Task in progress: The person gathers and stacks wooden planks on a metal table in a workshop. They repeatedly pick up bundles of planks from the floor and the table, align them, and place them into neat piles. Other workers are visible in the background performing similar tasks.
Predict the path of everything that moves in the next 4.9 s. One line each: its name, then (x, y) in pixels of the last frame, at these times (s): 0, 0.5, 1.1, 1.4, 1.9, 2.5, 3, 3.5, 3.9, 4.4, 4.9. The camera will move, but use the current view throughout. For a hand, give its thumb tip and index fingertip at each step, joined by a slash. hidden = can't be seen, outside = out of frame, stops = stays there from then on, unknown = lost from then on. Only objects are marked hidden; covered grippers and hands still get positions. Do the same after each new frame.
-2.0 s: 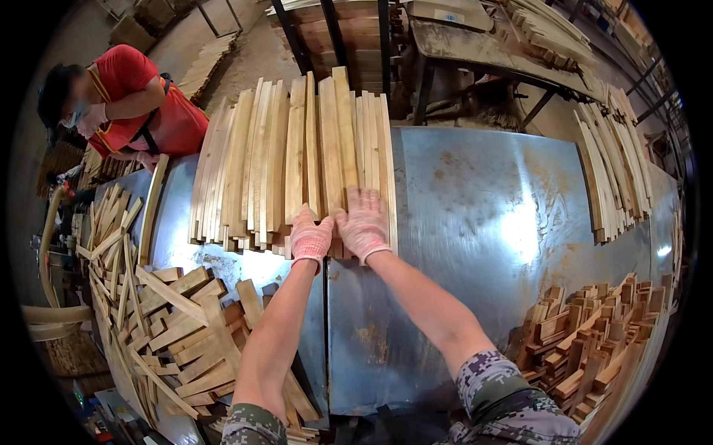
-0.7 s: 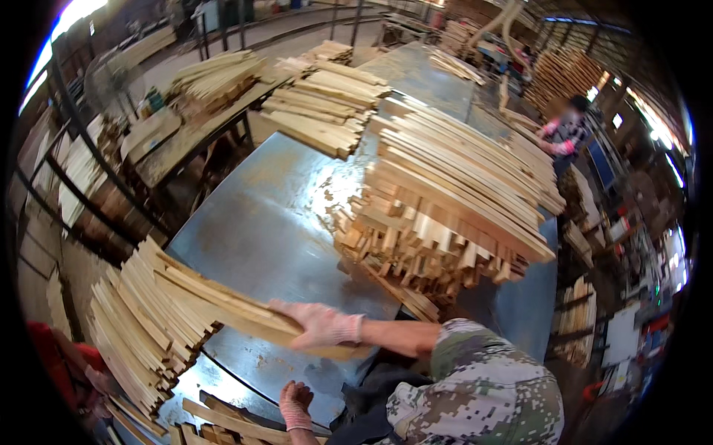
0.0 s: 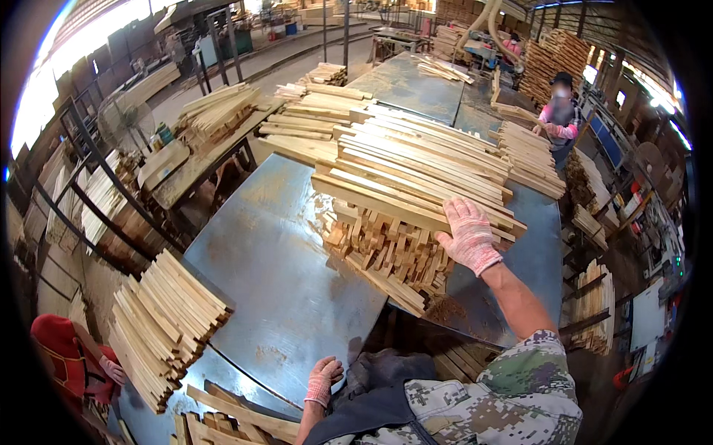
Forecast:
small bundle of wooden planks: (407, 202) (390, 199) (395, 190) stops
medium bundle of wooden planks: (150, 325) (150, 325) (150, 325) (146, 329) (146, 329) (152, 328) (201, 349) (211, 428) outside outside outside
left hand: (335, 362)/(334, 358) (322, 372)/(323, 371) (197, 365)/(187, 376) (174, 372)/(163, 384) (173, 371)/(161, 375) (188, 364)/(183, 365) (236, 355)/(227, 366) (269, 414)/(256, 435) outside outside outside
right hand: (440, 235)/(448, 200) (415, 239)/(412, 204) (278, 339)/(271, 323) (201, 339)/(193, 322) (176, 342)/(166, 325) (186, 345)/(187, 327) (238, 346)/(229, 334) (261, 401)/(231, 388) outside outside outside

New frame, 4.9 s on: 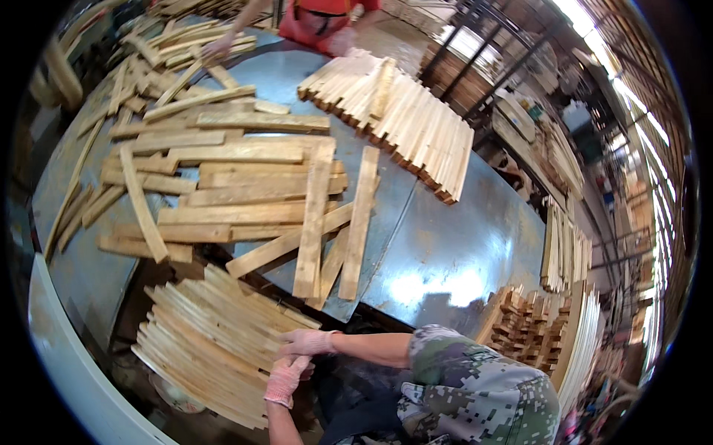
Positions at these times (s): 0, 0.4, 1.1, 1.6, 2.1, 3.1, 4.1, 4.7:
medium bundle of wooden planks: (206, 362) (182, 349) stops
wide bundle of wooden planks: (418, 133) (418, 133) (429, 147) (427, 144) (437, 148) (423, 304) (404, 345) (276, 428)
left hand: (306, 356)/(310, 359) (390, 234)/(374, 222) (358, 152)/(342, 146) (364, 148)/(340, 134) (398, 147)/(375, 133) (384, 289)/(361, 265) (372, 359)/(352, 322) outside
right hand: (280, 353)/(279, 339) (424, 256)/(424, 250) (452, 193)/(460, 190) (454, 191)/(458, 187) (465, 175)/(477, 179) (454, 344)/(441, 354) (443, 372)/(434, 369) (394, 397)/(379, 385)

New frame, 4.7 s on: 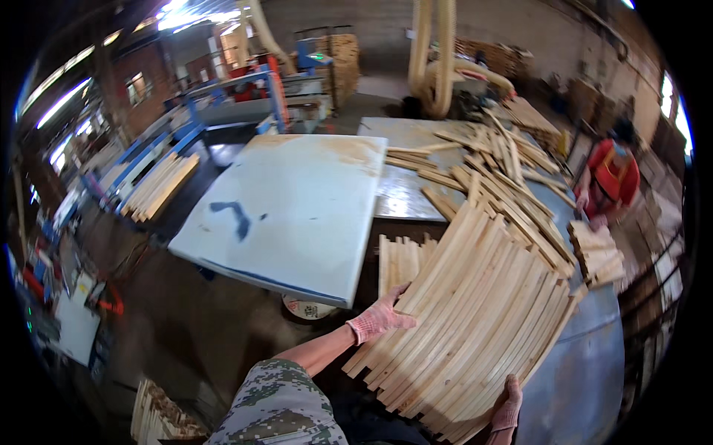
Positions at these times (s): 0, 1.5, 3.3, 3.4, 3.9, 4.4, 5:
wide bundle of wooden planks: (468, 317) (230, 222) (201, 206) (202, 208) (225, 140) stops
left hand: (417, 323)/(412, 284) (190, 204)/(181, 198) (130, 196)/(120, 191) (128, 196)/(117, 191) (129, 191)/(122, 187) (153, 255)/(154, 260) (156, 300)/(155, 304)
right hand: (515, 378)/(508, 373) (225, 209)/(230, 210) (205, 204)/(218, 198) (204, 203)/(217, 198) (244, 216)/(255, 200) (261, 203)/(265, 193) (163, 256)/(173, 255)

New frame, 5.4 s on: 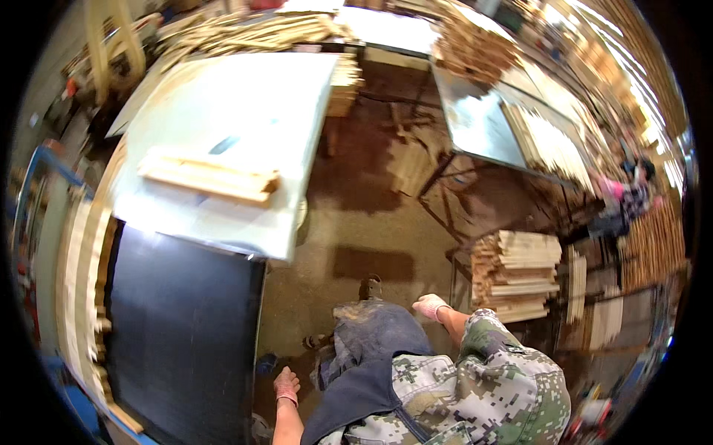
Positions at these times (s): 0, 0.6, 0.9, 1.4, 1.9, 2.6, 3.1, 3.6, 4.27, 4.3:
bundle of uneven wooden planks: (412, 169) (412, 169) (412, 169) (412, 169) (412, 169) (412, 169) (412, 169) (412, 169) (427, 190) (427, 191)
single wooden plank: hidden (409, 116) (409, 116) (409, 116) (409, 116) (409, 116) (407, 114) (410, 137) hidden hidden
single wooden plank: hidden hidden hidden hidden (342, 133) (342, 133) (331, 132) (323, 145) hidden hidden
left hand: (290, 368)/(294, 369) (341, 281)/(333, 287) (347, 252)/(338, 259) (357, 180)/(353, 192) (370, 147)/(362, 154) (373, 145)/(362, 146) (341, 156)/(333, 157) (327, 163)/(319, 162) (398, 126)/(397, 121) (399, 125)/(399, 119)
right hand: (416, 307)/(418, 307) (437, 278)/(439, 280) (430, 250)/(427, 252) (443, 229)/(442, 235) (429, 181)/(429, 188) (408, 138)/(419, 140) (404, 135)/(417, 133) (405, 163)/(412, 166) (419, 190)/(432, 190) (419, 190)/(432, 191)

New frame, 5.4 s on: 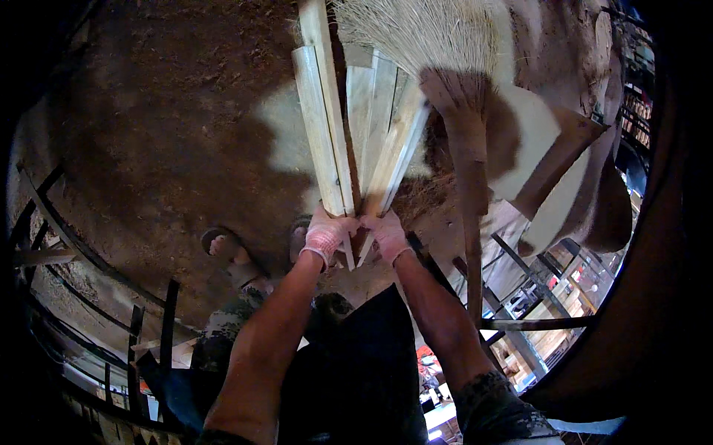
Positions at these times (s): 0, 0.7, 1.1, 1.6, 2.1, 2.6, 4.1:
bundle of uneven wooden planks: (359, 156) (358, 151) (366, 180) (375, 350) hidden hidden outside
left hand: (358, 221)/(348, 209) (360, 227)/(356, 211) (378, 251)/(373, 246) (379, 372)/(388, 346) outside unknown
right hand: (363, 215)/(365, 215) (365, 219)/(358, 212) (386, 253)/(377, 248) (387, 383)/(398, 360) unknown

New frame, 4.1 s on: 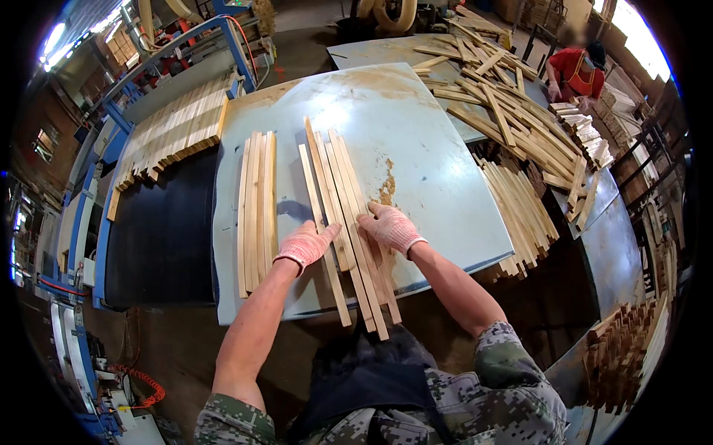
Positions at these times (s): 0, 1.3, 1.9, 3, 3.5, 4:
bundle of uneven wooden planks: (345, 222) (450, 154) (238, 132) (330, 209) (326, 204) (297, 203)
left hand: (340, 226)/(312, 233) (429, 154)/(419, 142) (223, 124)/(268, 115) (339, 240)/(300, 202) (350, 304)/(321, 251) (270, 249)/(243, 230)
right hand: (360, 218)/(371, 215) (452, 169)/(478, 154) (333, 133)/(337, 88) (366, 203)/(363, 178) (345, 192)/(356, 174) (303, 202)/(319, 185)

